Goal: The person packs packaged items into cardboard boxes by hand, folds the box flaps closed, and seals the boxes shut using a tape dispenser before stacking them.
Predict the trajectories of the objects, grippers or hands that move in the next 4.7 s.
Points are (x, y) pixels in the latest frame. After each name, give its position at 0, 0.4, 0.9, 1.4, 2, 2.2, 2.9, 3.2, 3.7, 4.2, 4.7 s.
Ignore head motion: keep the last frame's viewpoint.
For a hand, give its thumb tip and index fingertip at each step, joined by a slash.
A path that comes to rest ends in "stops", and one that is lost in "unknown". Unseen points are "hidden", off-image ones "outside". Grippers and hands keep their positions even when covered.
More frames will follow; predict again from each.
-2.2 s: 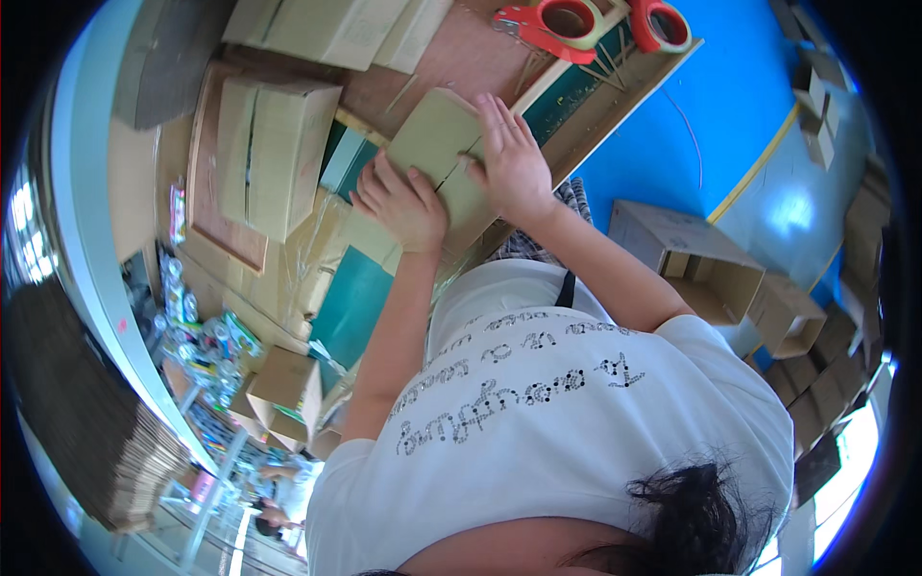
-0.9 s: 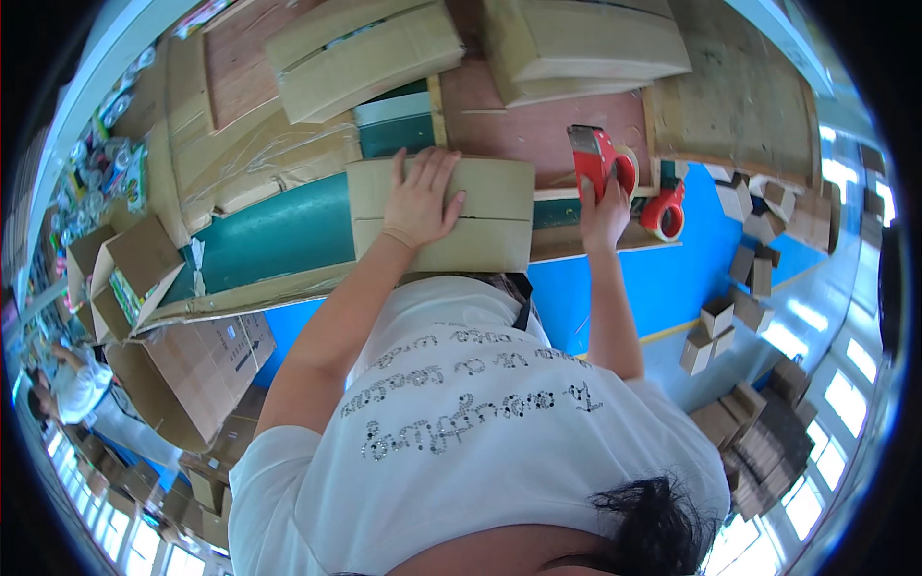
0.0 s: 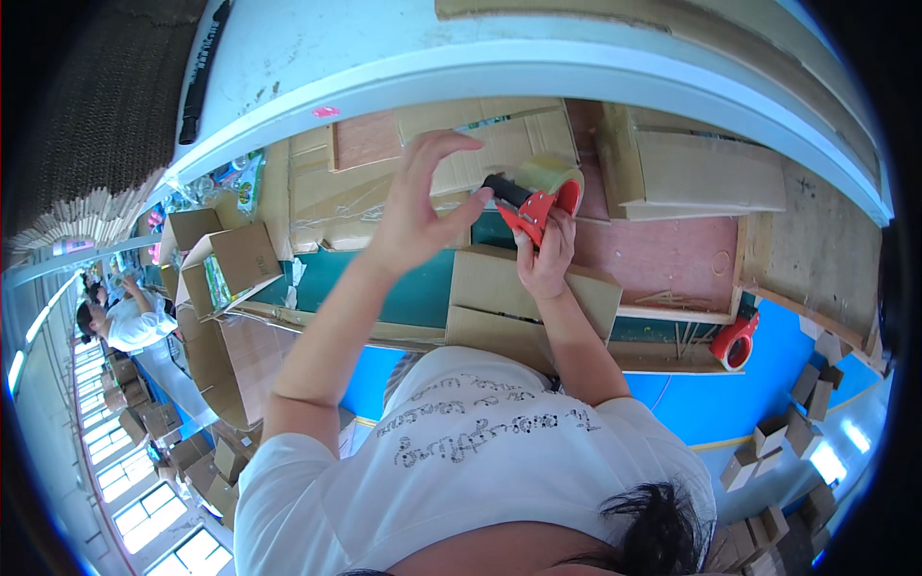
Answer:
brown cardboard box: (530, 305) (530, 305) (530, 305) (530, 305) (530, 305) (530, 305) (504, 290) (516, 299) (544, 290) (537, 307) (539, 307)
red tape dispenser: (536, 199) (485, 220) (515, 270) (551, 322) (532, 326) (530, 324) (523, 324) (523, 322) (519, 328) (726, 364) (712, 348)
left hand: (472, 192)/(470, 150) (438, 174)/(434, 173) (347, 210)/(350, 204) (436, 288)/(440, 293) (448, 290)/(452, 293) (460, 292)/(464, 299) (447, 288)/(464, 276) (519, 258)/(529, 241) (534, 275)/(550, 249) (527, 272)/(537, 250) (518, 269)/(531, 249)
right hand: (515, 228)/(534, 211) (495, 254)/(507, 233) (558, 261)/(531, 251) (610, 320)/(581, 316) (597, 324)/(574, 313) (596, 323)/(574, 311) (594, 319)/(570, 306) (586, 315)/(562, 309) (544, 355)/(549, 329) (739, 382)/(749, 354) (718, 363)/(728, 355)

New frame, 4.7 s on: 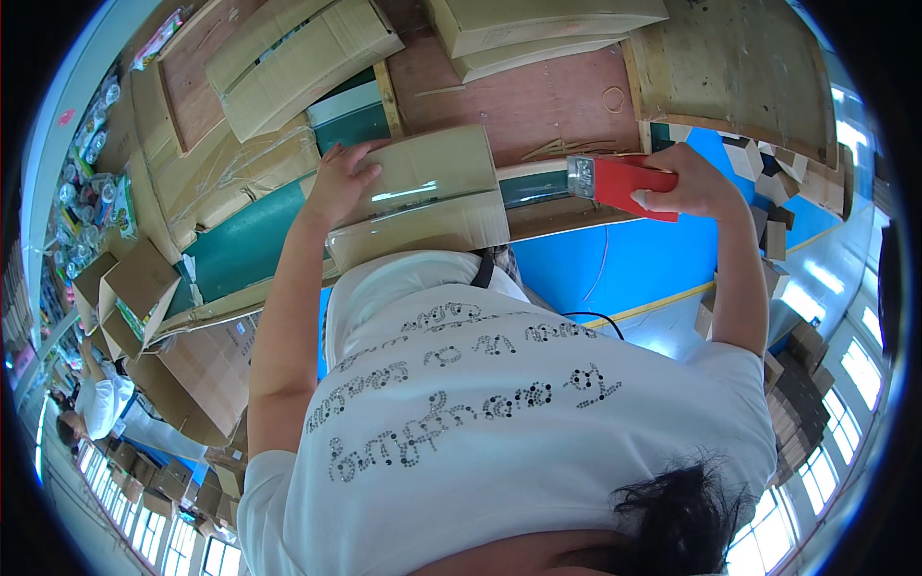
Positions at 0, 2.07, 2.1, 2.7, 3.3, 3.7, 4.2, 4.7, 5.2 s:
brown cardboard box: (415, 199) (410, 199) (414, 197) (261, 57) (270, 45) stops
red tape dispenser: (624, 183) (571, 130) stops
brown cardboard box of colorful packets: (137, 292) (137, 292) (137, 292) (137, 292) (139, 301) (197, 277) (394, 203) stops
left hand: (376, 167)/(385, 142) (318, 214)/(327, 206) (320, 217)/(346, 208) (162, 113)/(193, 89) (149, 280)/(153, 286) (214, 244)/(228, 272) (312, 207)/(318, 201) (367, 218)/(341, 178) (372, 211)/(353, 171)
right hand: (639, 201)/(652, 192) (493, 170)/(486, 155) (494, 169)/(482, 158) outside (486, 34)/(484, 15) (366, 200)/(366, 169) (541, 183)/(531, 171) (451, 196)/(427, 155) (456, 192)/(435, 150)

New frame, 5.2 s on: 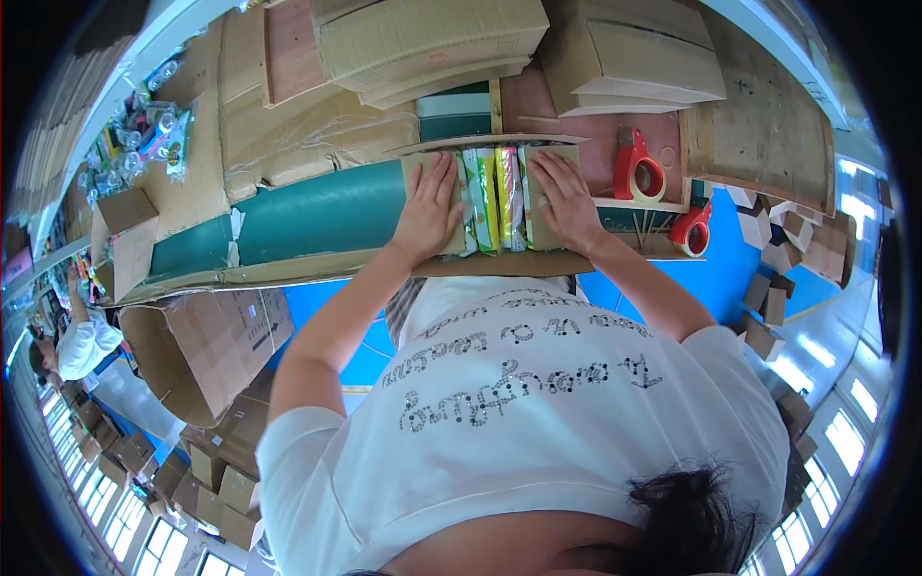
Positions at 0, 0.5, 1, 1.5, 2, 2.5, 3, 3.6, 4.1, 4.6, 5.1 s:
left hand: (463, 204)/(454, 163) (412, 183)/(408, 156) (470, 146)/(458, 146) (468, 147)/(463, 145) (466, 144)/(464, 140) (478, 170)/(454, 136) (484, 175)/(464, 137) (469, 156)/(466, 139) (467, 143)/(471, 141) (475, 165)/(484, 136) (502, 178)/(477, 132)
right hand: (541, 204)/(534, 163) (557, 166)/(550, 133) (527, 164)/(525, 136) (550, 170)/(545, 157) (506, 259)/(516, 244) (493, 178)/(509, 139) (497, 174)/(511, 141) (450, 225)/(453, 196) (434, 202)/(419, 169) (479, 226)/(505, 186) (537, 197)/(578, 170)

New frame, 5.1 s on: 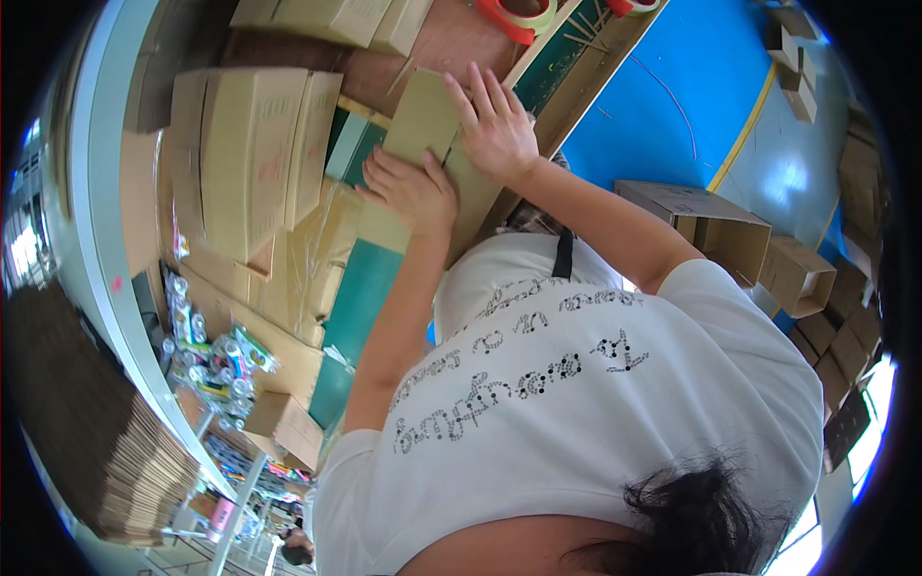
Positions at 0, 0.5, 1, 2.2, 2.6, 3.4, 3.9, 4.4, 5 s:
red tape dispenser: (516, 14) (516, 14) (512, 2) (353, 198) (367, 212) (469, 139) (460, 152) (457, 174) (482, 136)
brown cardboard box of colorful packets: (439, 158) (439, 165) (459, 172) (480, 157) (480, 157) (480, 157) (476, 164) (455, 191) (459, 166)
left hand: (430, 151)/(374, 148) (431, 157)/(374, 154) (438, 160)/(391, 149) (284, 247)/(272, 235) (303, 244)/(310, 252) (395, 251)/(407, 252) (420, 218)/(433, 226) (360, 175)/(344, 162) (425, 172)/(415, 148)
right hand: (473, 129)/(462, 76) (454, 127)/(448, 76) (492, 29)/outside (378, 205)/(364, 186) (383, 207)/(382, 193) (463, 100)/(475, 122) (441, 103)/(453, 127) (440, 118)/(454, 139) (504, 135)/(491, 118)

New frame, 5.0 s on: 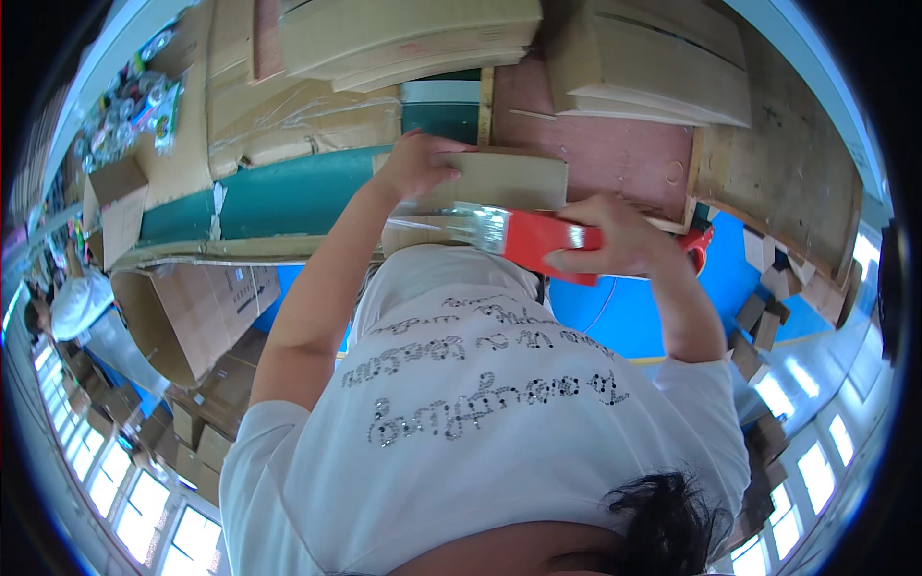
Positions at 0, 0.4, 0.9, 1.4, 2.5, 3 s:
red tape dispenser: (540, 242) (590, 254) (457, 158) (471, 231) (685, 262) (662, 248)
brown cardboard box of colorful packets: (473, 202) (463, 202) (478, 216) (440, 194) (466, 197) (462, 199)
left hand: (455, 182)/(470, 159) (438, 178)/(454, 149) (485, 229)/(484, 191) (465, 177)/(456, 140) (520, 211)/(489, 142) (510, 206)/(477, 144)
right hand: (559, 268)/(555, 238) (614, 280)/(625, 259) (513, 128)/(501, 96) (522, 219)/(524, 157) (709, 266)/(707, 255) (679, 251)/(680, 246)

